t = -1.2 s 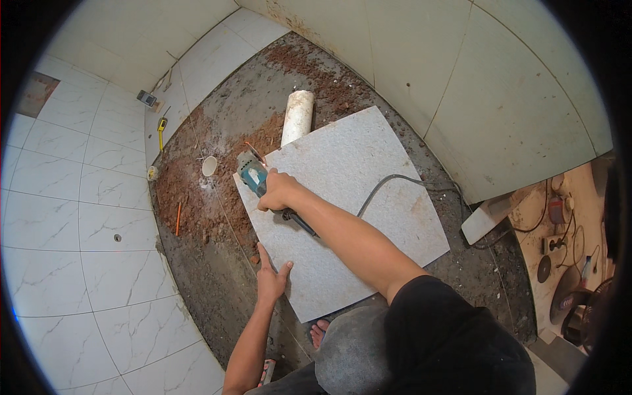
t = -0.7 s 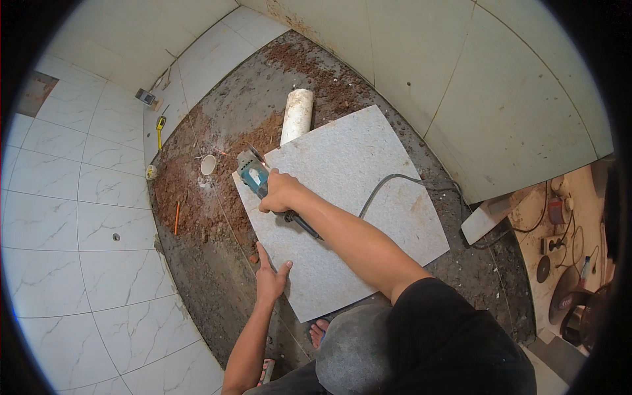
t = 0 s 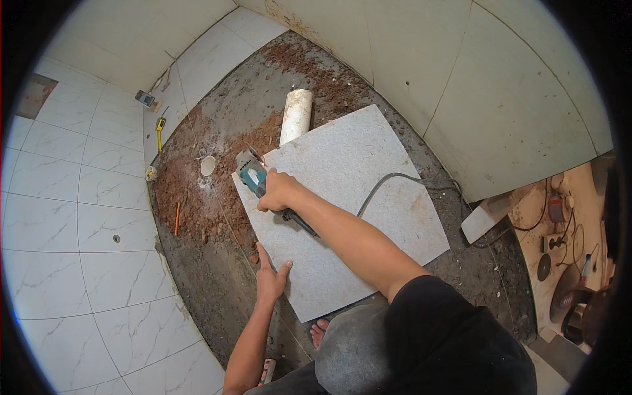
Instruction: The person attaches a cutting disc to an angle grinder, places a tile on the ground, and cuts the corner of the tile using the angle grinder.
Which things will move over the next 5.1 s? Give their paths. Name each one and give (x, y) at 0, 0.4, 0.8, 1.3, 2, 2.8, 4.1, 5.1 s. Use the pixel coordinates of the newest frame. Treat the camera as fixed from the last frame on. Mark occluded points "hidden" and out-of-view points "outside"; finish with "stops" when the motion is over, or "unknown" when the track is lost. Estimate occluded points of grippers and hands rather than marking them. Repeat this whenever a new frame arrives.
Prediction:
teal corded angle grinder: (262, 185) (261, 185) (262, 184) (262, 185) (262, 185) (262, 187) (250, 195) (246, 191)

